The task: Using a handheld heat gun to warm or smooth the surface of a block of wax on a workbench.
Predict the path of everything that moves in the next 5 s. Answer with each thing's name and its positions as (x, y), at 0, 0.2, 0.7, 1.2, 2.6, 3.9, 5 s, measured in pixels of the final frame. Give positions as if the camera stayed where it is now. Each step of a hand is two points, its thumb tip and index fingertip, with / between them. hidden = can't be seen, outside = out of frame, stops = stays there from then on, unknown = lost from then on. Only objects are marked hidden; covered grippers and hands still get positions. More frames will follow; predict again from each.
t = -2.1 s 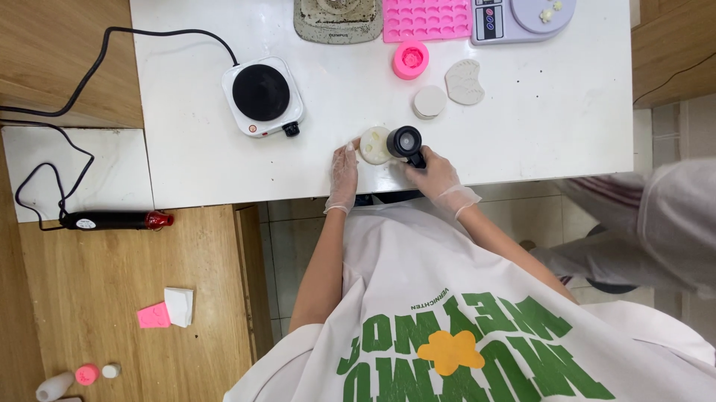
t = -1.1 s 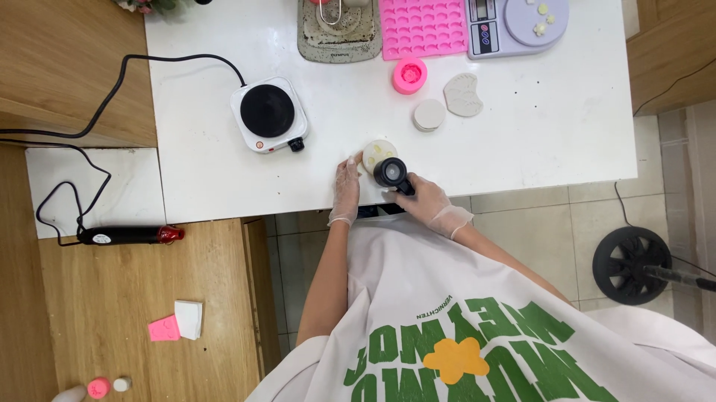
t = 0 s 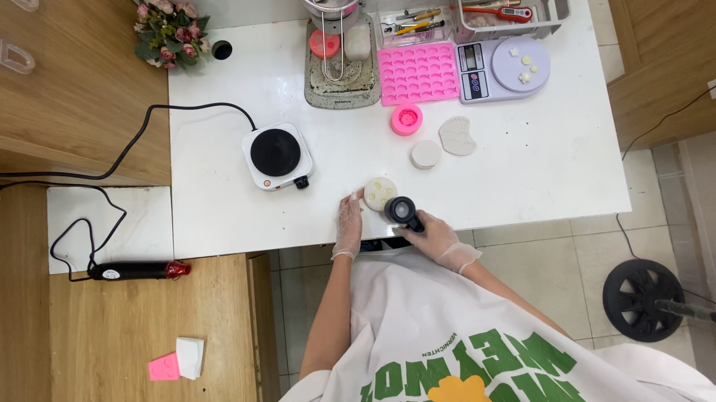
black handheld blower: (403, 212) (391, 205) (395, 213) (413, 206) (429, 192) (423, 195) (423, 196)
left hand: (352, 195)/(365, 188) (354, 196)/(366, 190) (354, 196)/(366, 189) (354, 195)/(365, 189) (390, 210)/(361, 171) stops
right hand: (401, 233)/(411, 222) (392, 226)/(402, 215) (395, 234)/(404, 220) (409, 226)/(420, 215) (415, 208)/(428, 208) (411, 214)/(422, 210) (410, 214)/(422, 213)

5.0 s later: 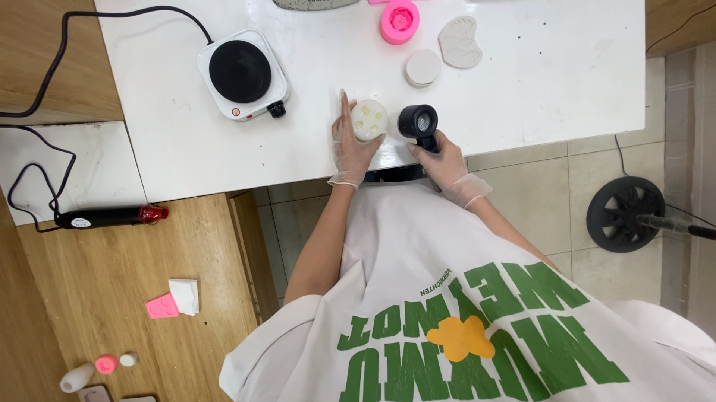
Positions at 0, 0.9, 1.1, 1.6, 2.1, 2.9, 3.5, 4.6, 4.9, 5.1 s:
black handheld blower: (420, 125) (416, 117) (420, 112) (430, 109) (419, 102) (460, 98) (457, 94) (440, 121) (404, 113) (395, 113)
round white wax mold with yellow spots: (368, 119) outside outside stops
square translucent wax block mold: outside outside outside outside outside outside (368, 49) (378, 107) stops
left hand: (385, 138)/(343, 92) (331, 17)/outside outside outside (376, 23)/outside outside (382, 74)/(343, 30) (384, 139)/(375, 104) (388, 145)/(377, 108) (389, 144)/(378, 115)
right hand: (405, 147)/(418, 144) (401, 140)/(413, 134) (405, 133)/(415, 129) (418, 131)/(423, 126) (408, 124)/(412, 118) (446, 119)/(447, 115) (438, 113)/(445, 120) (422, 138)/(434, 138) (398, 139)/(416, 130) (394, 140)/(408, 127)

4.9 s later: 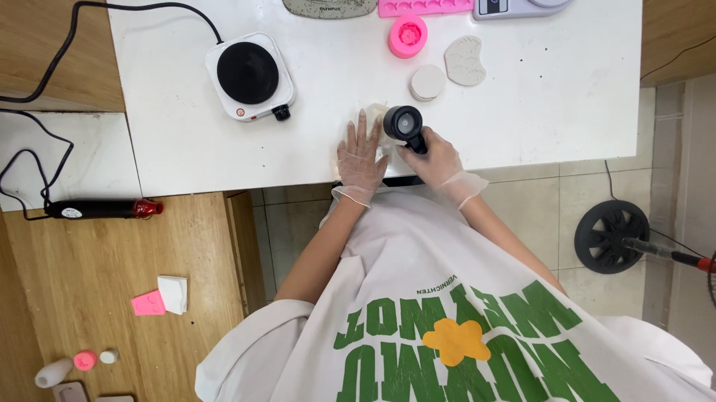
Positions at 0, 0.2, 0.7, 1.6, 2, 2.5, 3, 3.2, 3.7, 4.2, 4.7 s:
black handheld blower: (405, 126) (396, 126) (400, 124) (397, 124) (407, 114) (407, 120) (426, 127) (423, 136) (422, 137) (415, 131) (395, 135)
left hand: (386, 156)/(378, 119) (387, 156)/(378, 126) (385, 157)/(381, 125) (389, 152)/(363, 114) (387, 148)/(356, 108) (391, 144)/(359, 112) (388, 146)/(377, 110) (389, 147)/(387, 110) (388, 148)/(389, 111) (390, 141)/(372, 106) (388, 140)/(366, 112)
right hand: (397, 151)/(415, 144) (393, 152)/(407, 140) (398, 149)/(414, 139) (395, 148)/(408, 137) (400, 139)/(412, 132) (396, 141)/(410, 139) (412, 146)/(425, 139) (410, 157)/(420, 150) (409, 147)/(405, 151) (397, 163)/(410, 146) (397, 161)/(407, 138)

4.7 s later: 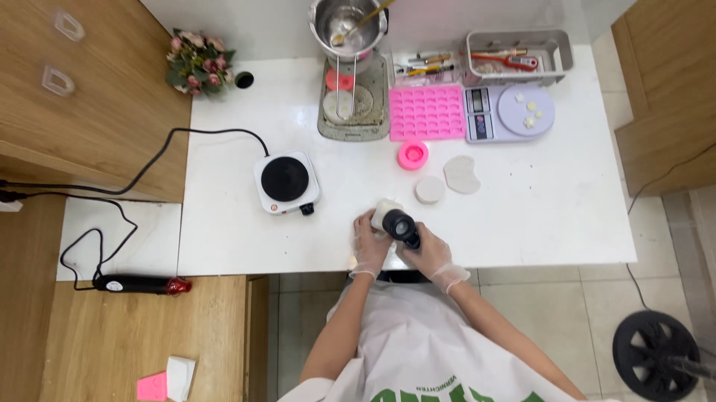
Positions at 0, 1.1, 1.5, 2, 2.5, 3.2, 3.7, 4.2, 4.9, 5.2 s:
left hand: (395, 232)/(377, 209) (392, 234)/(377, 212) (387, 232)/(369, 207) (382, 231)/(364, 206) (381, 230)/(364, 207) (383, 227)/(365, 206) stops
right hand: (403, 250)/(411, 231) (396, 244)/(409, 231) (393, 242)/(401, 227) stops

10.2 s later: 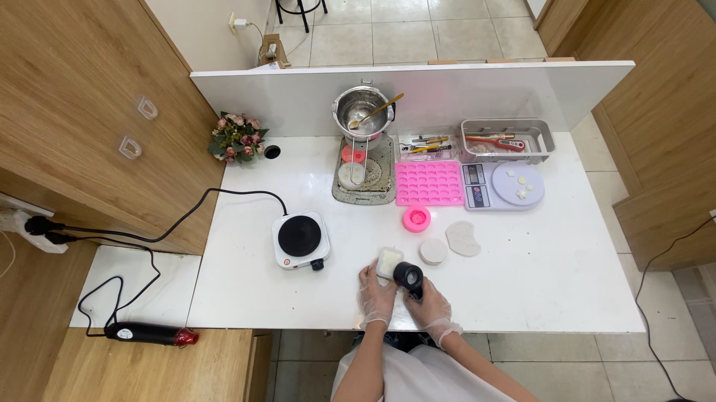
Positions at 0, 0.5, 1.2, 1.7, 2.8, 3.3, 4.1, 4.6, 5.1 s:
black handheld blower: (408, 278) (408, 278) (409, 279) (413, 281) (414, 282) (412, 285) (399, 256) (407, 256) (407, 250)
square translucent wax block mold: (388, 262) (388, 262) (389, 263) (395, 266) (392, 262) (391, 266) (388, 248) stops
right hand: (406, 295)/(416, 282) (405, 296)/(417, 280) (406, 296)/(418, 281) (410, 297)/(420, 286) (408, 299)/(422, 286) (405, 299)/(418, 290) (410, 281)/(415, 267) (420, 286)/(421, 269) (417, 277)/(422, 268)

